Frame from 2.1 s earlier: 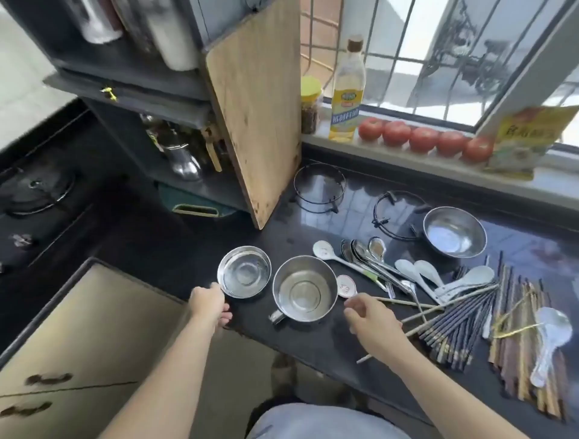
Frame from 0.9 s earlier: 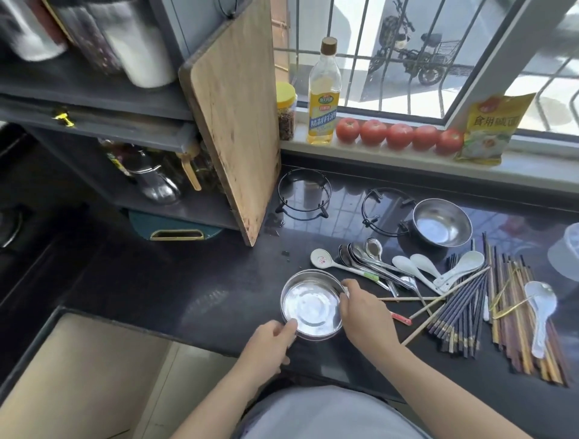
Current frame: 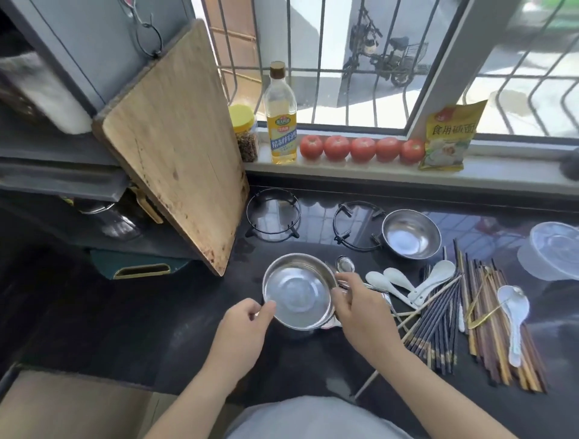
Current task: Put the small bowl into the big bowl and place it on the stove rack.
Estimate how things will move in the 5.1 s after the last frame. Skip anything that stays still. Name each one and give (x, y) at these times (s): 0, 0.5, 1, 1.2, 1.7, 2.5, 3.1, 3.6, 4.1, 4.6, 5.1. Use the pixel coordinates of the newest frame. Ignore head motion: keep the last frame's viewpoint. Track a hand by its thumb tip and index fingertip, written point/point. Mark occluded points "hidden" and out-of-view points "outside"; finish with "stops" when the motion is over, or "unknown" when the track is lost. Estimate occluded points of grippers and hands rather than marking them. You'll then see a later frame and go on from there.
small shallow steel bowl: (299, 291) (289, 269) (315, 268) (316, 271) (274, 281) (291, 280) hidden hidden hidden hidden hidden
large steel mug with handle: (299, 301) (294, 278) (318, 277) (318, 281) (274, 291) (299, 283) (290, 310) (273, 310) (266, 305) (240, 308) (237, 304)
steel bowl with foot ring: (411, 234) (413, 233) (406, 231) (377, 238) (343, 243) (321, 252) (290, 272) (262, 273) (252, 269) (226, 273) (224, 270)
black wire stove rack: (359, 225) (359, 225) (359, 225) (359, 225) (359, 225) (359, 225) (359, 225) (363, 224) (362, 226) (312, 206) (274, 203)
left hand: (271, 298)/(259, 325) (269, 301)/(266, 314) (291, 294)/(289, 305) (292, 297)/(288, 308) (247, 307)/(240, 321) (278, 293)/(276, 306) (266, 304)/(267, 317) (231, 278)/(252, 295) (216, 274)/(237, 291) (192, 280)/(213, 295) (190, 280)/(212, 296)
right hand: (339, 289)/(336, 282) (422, 254)/(423, 259) (412, 265)/(406, 255) (411, 276)/(412, 264) (353, 251)/(361, 229) (329, 247)/(324, 224) (295, 267)/(292, 247) (382, 238)/(395, 240) (374, 241)/(381, 253) (329, 222)/(336, 223) (290, 216)/(295, 216)

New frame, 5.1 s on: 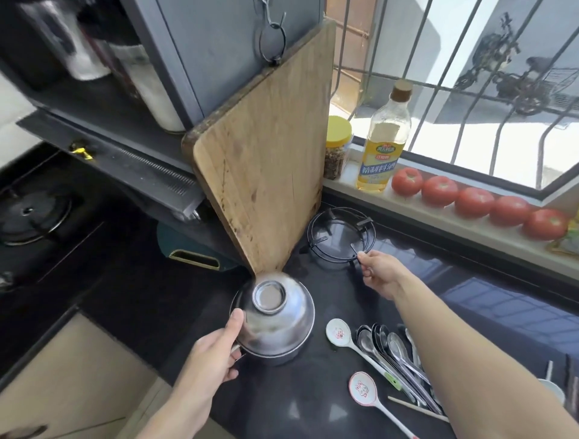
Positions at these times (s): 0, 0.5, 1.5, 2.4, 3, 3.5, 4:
large steel mug with handle: (274, 355) (272, 354) (277, 355) (276, 354) (277, 355) (282, 354) (342, 265)
steel bowl with foot ring: (272, 312) (269, 313) (276, 313) (276, 311) (276, 313) (281, 311) (344, 229)
black wire stove rack: (343, 234) (340, 230) (343, 243) (345, 247) (344, 246) (344, 248) (349, 257)
left hand: (234, 309)/(251, 330) (235, 307)/(252, 328) (240, 307)/(255, 328) (242, 307)/(257, 329) (240, 310)/(255, 332) (249, 308)/(263, 329) (321, 234)/(329, 250)
right hand: (358, 256)/(364, 259) (351, 254)/(354, 256) (353, 269)/(362, 252) (364, 276)/(365, 269) (364, 274)/(365, 268) (362, 281)/(365, 263) (412, 306)/(411, 293)

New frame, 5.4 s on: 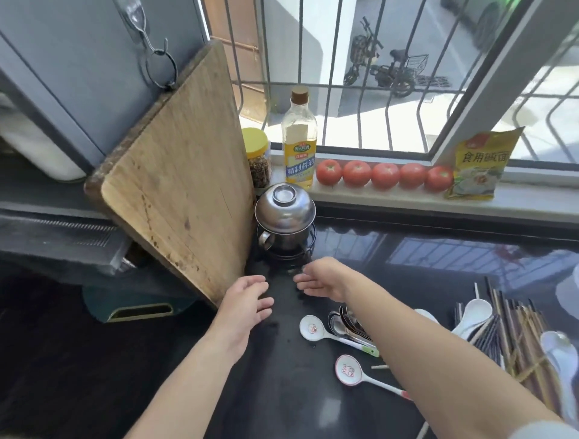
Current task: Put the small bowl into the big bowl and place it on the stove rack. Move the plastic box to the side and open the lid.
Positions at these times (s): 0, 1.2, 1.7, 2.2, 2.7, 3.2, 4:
round clear plastic container: (570, 294) outside (380, 248) (341, 229) stops
left hand: (262, 284)/(266, 279) (572, 373)/(576, 381) (372, 268)/(377, 268) (366, 259)/(364, 268) outside outside outside
right hand: (305, 270)/(299, 272) outside (516, 347)/(517, 360) (528, 350)/(520, 359) outside outside outside

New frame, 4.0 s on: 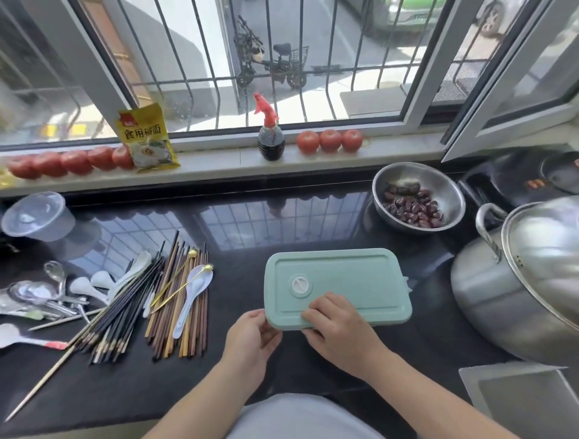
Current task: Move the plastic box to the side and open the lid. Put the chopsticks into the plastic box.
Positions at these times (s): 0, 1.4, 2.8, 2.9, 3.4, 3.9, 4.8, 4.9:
rectangular clear plastic box: (337, 294) (295, 310) (339, 275) (339, 275) (339, 275) (363, 273) (243, 372) (211, 376)
mint green box lid: (337, 287) (320, 243) (307, 236) stops
long bamboo chopstick: (77, 344) (77, 344) (77, 344) (77, 344) (82, 332) (86, 319) (77, 319) (77, 319)
left hand: (265, 318)/(273, 313) (222, 331)/(224, 327) (132, 389)/(140, 392) (97, 408)/(106, 412) outside (7, 386)/(12, 391) (50, 368)/(51, 389) (32, 363)/(28, 394)
right hand: (309, 320)/(312, 321) (343, 260)/(341, 255) (201, 320)/(183, 326) (183, 332)/(167, 342) (93, 367)/(86, 367) (216, 316)/(237, 286) (22, 437)/(45, 431) outside/(10, 432)

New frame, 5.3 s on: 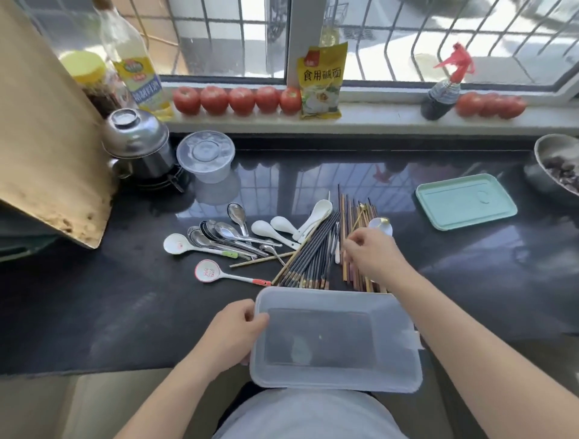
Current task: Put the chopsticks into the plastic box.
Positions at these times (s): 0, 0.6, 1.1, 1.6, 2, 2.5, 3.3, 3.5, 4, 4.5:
rectangular clear plastic box: (335, 339) (333, 336) (336, 331) (337, 332) (335, 334) (342, 328) stops
black chopstick with gold band: hidden (340, 247) (317, 337) (321, 342) (320, 339) (319, 334) (321, 336) (320, 335) (320, 334) (308, 330)
black chopstick with gold band: hidden hidden hidden hidden (331, 246) (353, 303) (322, 324) (321, 323) (321, 323) (306, 321)
black chopsticks with gold bands: hidden hidden hidden hidden hidden hidden (315, 257) (316, 256) (319, 248) (311, 323)
left hand: (263, 313)/(251, 328) (261, 307)/(254, 331) (266, 309)/(259, 324) (263, 308)/(257, 325) (264, 307)/(259, 324) (265, 307)/(259, 322) stops
right hand: (350, 246)/(347, 257) (338, 244)/(341, 247) (347, 337)/(347, 339) (328, 248)/(330, 259) (338, 259)/(334, 257) (344, 285)/(348, 290) (317, 242)/(317, 253) (317, 244)/(321, 243) (327, 231)/(324, 237) (330, 325)/(334, 327)

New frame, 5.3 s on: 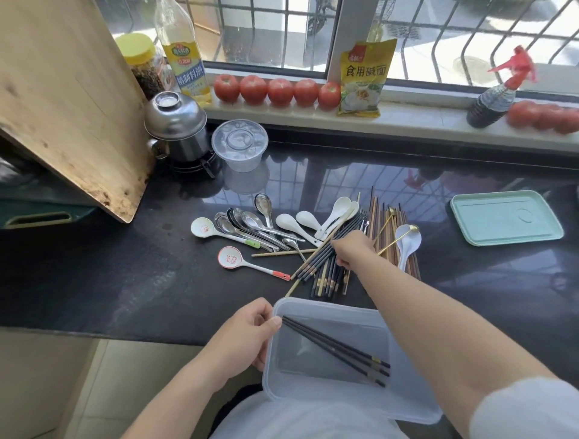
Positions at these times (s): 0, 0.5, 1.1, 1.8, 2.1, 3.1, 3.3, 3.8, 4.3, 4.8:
rectangular clear plastic box: (351, 359) (351, 356) (355, 346) (348, 350) (349, 348) (356, 348) (355, 350) (355, 348) (356, 340) (358, 344)
black chopsticks with gold bands: (331, 247) (330, 249) (325, 333) (339, 340) (339, 339) (338, 341) (339, 341) (338, 339) hidden hidden
black chopstick with gold band: hidden hidden (330, 250) (327, 247) (330, 247) (338, 337) (339, 338) (337, 336) hidden hidden
black chopstick with gold band: hidden hidden hidden hidden hidden (327, 246) (330, 244) (334, 241) (330, 328) (340, 336)
left hand: (277, 317)/(271, 330) (275, 314)/(269, 327) (283, 308)/(276, 319) (282, 310)/(274, 323) (283, 308)/(275, 321) (285, 308)/(275, 321) (283, 311)/(275, 323) (281, 311)/(273, 324) (284, 306)/(278, 317) (285, 312)/(274, 323)
right hand: (333, 240)/(339, 251) (346, 235)/(344, 235) (352, 341)/(349, 341) (336, 245)/(335, 243) (329, 239)/(331, 240) (329, 274)/(338, 289) (341, 235)/(341, 244) (344, 231)/(346, 231) (351, 330)/(354, 335) (347, 313)/(349, 326)

